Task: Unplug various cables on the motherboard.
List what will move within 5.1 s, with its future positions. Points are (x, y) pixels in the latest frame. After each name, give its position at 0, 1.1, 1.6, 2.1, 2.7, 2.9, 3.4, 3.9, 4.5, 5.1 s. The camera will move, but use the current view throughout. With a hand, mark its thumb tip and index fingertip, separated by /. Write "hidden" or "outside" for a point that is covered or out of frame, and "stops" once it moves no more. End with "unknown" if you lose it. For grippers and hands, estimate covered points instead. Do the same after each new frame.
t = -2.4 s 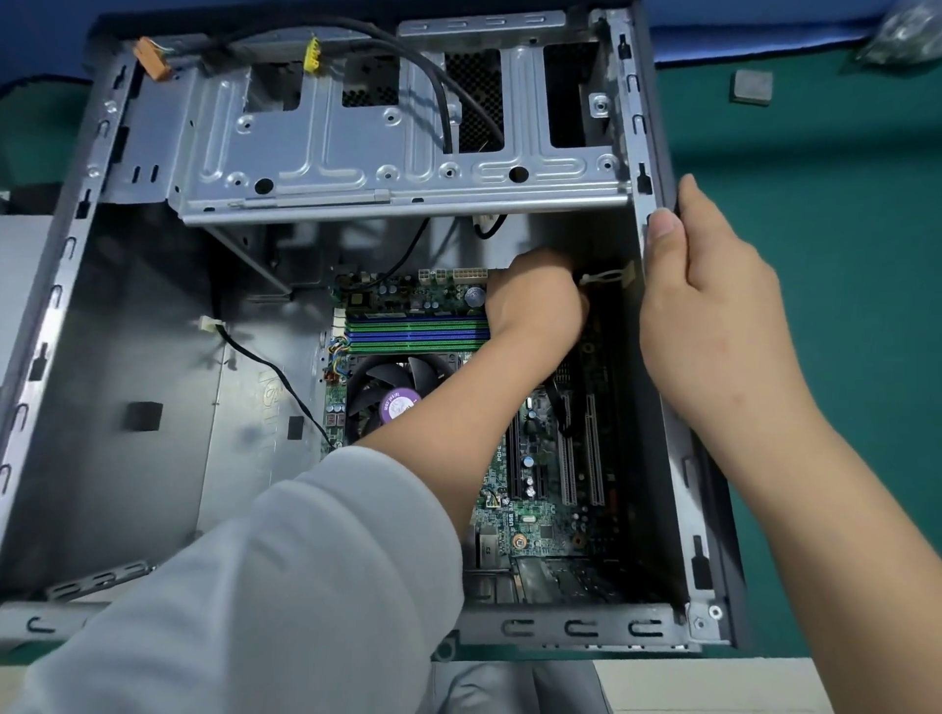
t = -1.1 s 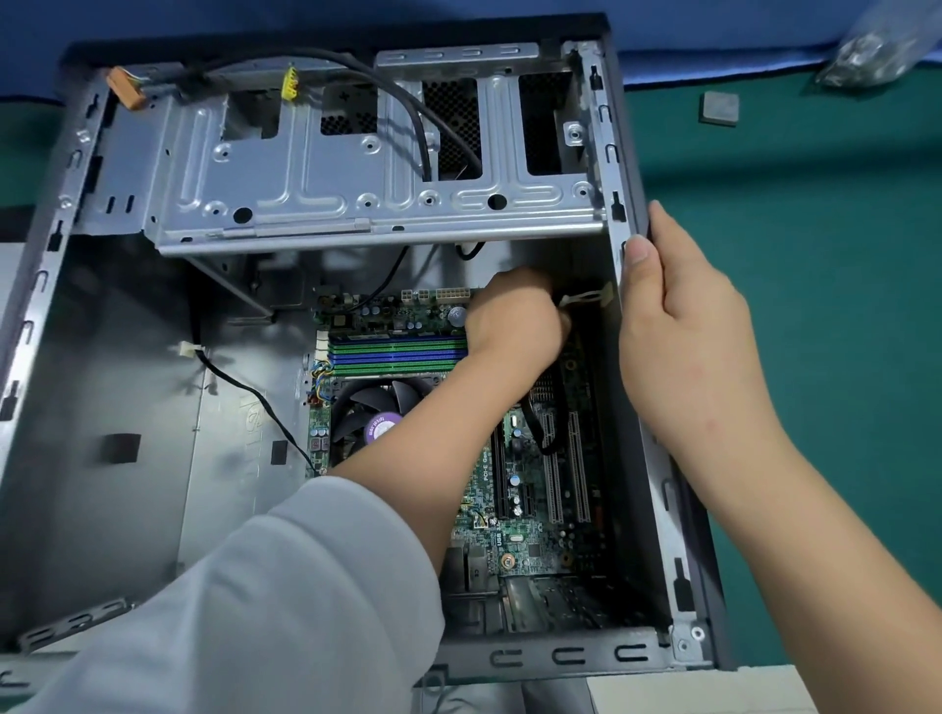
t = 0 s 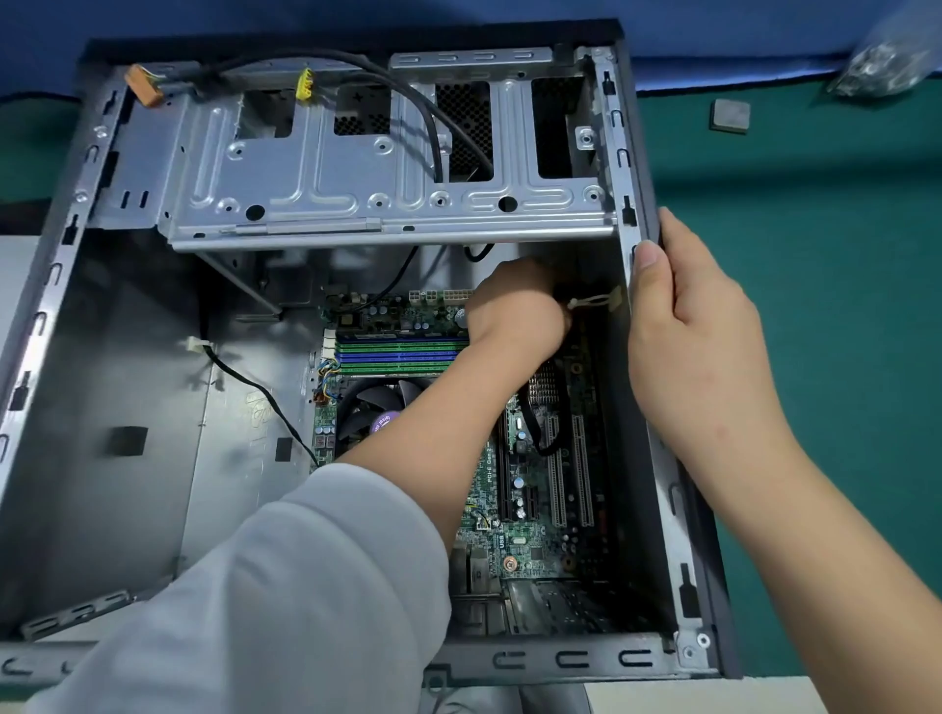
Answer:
left hand: (555, 305)/(561, 280) (561, 306)/(564, 289) (557, 308)/(561, 290) (558, 309)/(562, 285) (555, 310)/(564, 291) (551, 311)/(563, 296) (557, 306)/(562, 294) (568, 298)/(559, 285) (561, 303)/(561, 302) (569, 300)/(565, 288)
right hand: (648, 244)/(655, 199) (647, 251)/(622, 213) (648, 250)/(625, 212) (649, 248)/(623, 210) (647, 251)/(621, 208) (649, 250)/(620, 207) (647, 251)/(616, 213) (648, 251)/(618, 213) (646, 248)/(620, 215) (645, 247)/(617, 221)

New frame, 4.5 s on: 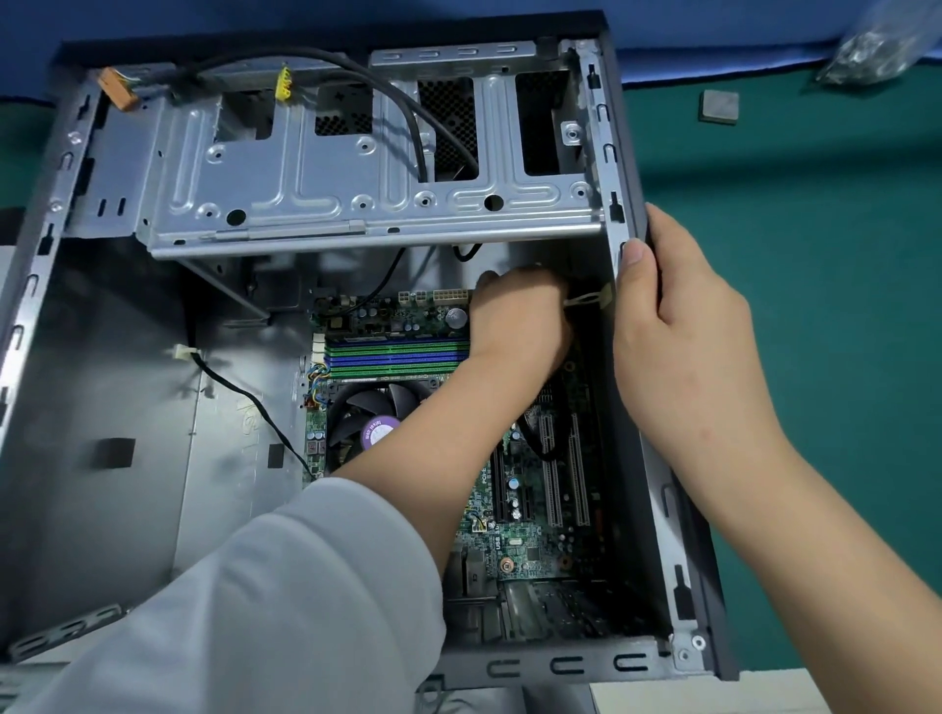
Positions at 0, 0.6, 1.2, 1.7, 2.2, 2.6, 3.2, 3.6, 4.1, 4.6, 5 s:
black SATA cable with white label: (530, 437) (526, 435) (526, 437) (528, 433) (414, 404) (176, 439) outside outside outside (13, 355) (16, 360)
left hand: (551, 301)/(551, 301) (560, 299)/(556, 286) (554, 298)/(552, 289) (547, 297)/(554, 277) (383, 257)/(405, 237) outside outside outside outside/(28, 377) outside/(44, 401) outside/(44, 392)
right hand: (632, 247)/(606, 213) (632, 246)/(603, 219) (630, 245)/(610, 208) (631, 243)/(609, 210) (570, 315)/(543, 255) (199, 469)/(194, 437) outside outside outside outside/(30, 312) (462, 342)/(478, 317)

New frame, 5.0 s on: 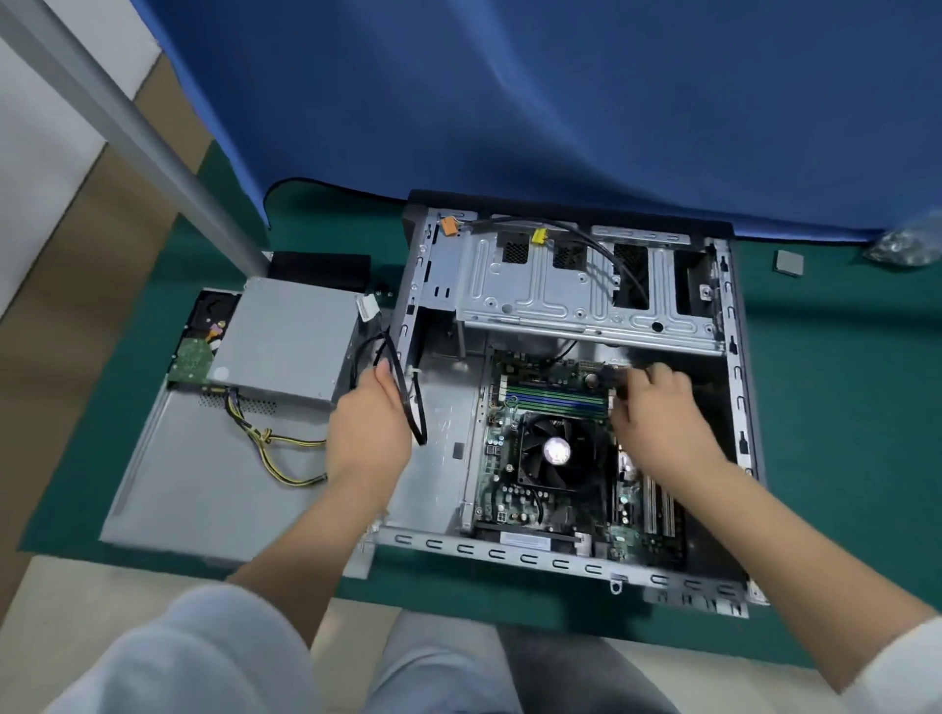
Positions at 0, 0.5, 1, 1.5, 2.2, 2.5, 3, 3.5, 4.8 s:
right hand: (622, 403)/(628, 389) (632, 406)/(639, 422) (656, 408)/(642, 414) (635, 412)/(623, 415) (637, 412)/(622, 416) (649, 403)/(641, 402) (609, 404)/(611, 404) (625, 406)/(624, 409) (634, 402)/(637, 409)

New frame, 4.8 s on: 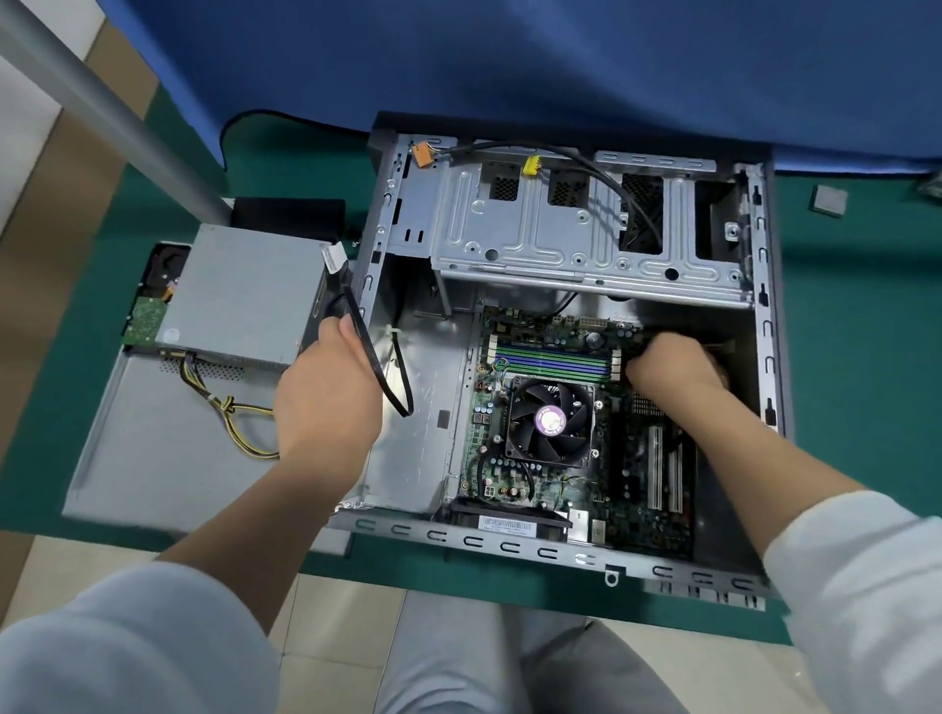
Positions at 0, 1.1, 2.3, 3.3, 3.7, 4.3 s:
black SATA cable with white label: hidden hidden (655, 474) (670, 493) (677, 476) (665, 435)
right hand: (643, 365)/(645, 373) (634, 364)/(634, 366) (618, 407)/(613, 417) (638, 417)/(635, 418) (663, 386)/(661, 395) (667, 384)/(665, 392)

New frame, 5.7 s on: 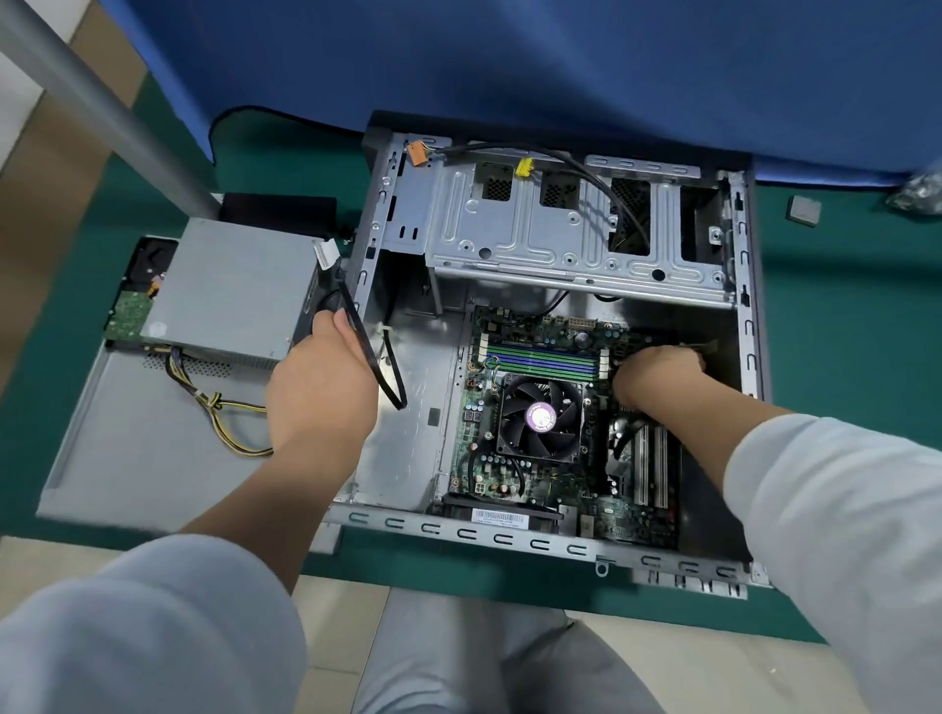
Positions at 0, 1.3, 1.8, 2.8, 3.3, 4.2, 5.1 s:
black SATA cable with white label: (630, 433) (626, 437) (638, 415) (655, 454) (704, 455) (686, 454) (646, 436)
right hand: (641, 381)/(641, 382) (637, 381)/(641, 381) (638, 365)/(638, 380) (660, 400)/(656, 397) (656, 384)/(650, 382) (662, 378)/(655, 378) (641, 381)/(642, 390)

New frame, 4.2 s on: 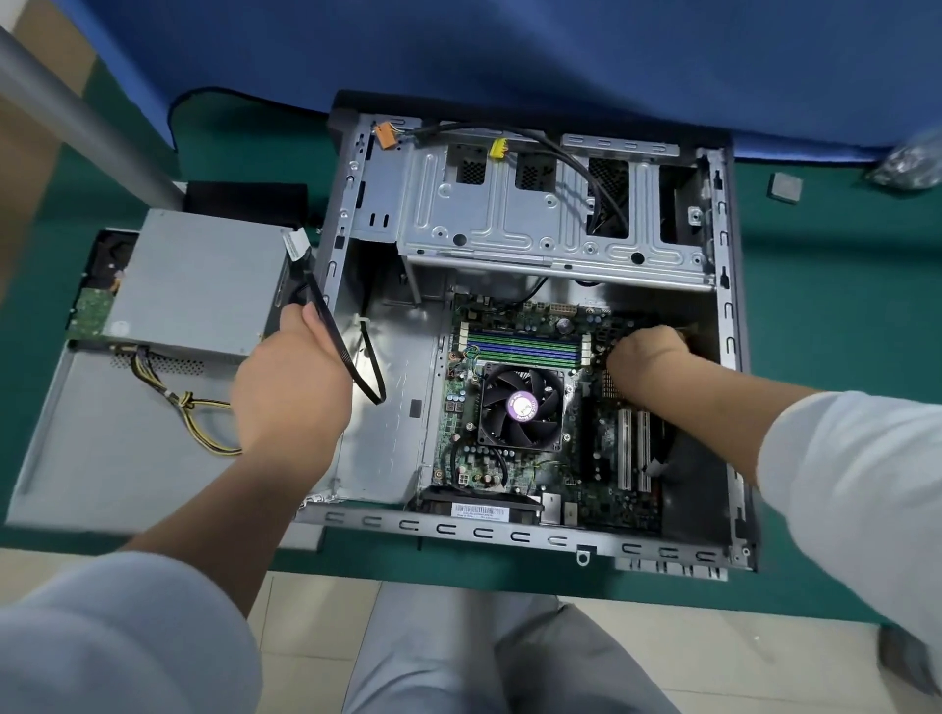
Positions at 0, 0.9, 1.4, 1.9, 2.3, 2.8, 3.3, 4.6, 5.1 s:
black SATA cable with white label: (668, 439) (629, 422) (614, 417) (636, 430) (674, 506) (709, 533) (626, 445) (632, 370) (383, 393)
left hand: (302, 308)/(306, 342) (300, 308)/(305, 338) (298, 309)/(305, 334) (297, 307)/(303, 338) (300, 307)/(304, 334) (264, 337)/(269, 337) (525, 418)/(535, 365) (479, 361)/(488, 360) (347, 203)/(404, 199)
right hand: (644, 364)/(638, 363) (623, 368)/(624, 376) (619, 363)/(619, 364) (614, 369)/(616, 382) (622, 367)/(619, 367) (640, 361)/(663, 374) (645, 216)/(647, 208) (688, 194)/(685, 188) (345, 188)/(359, 194)

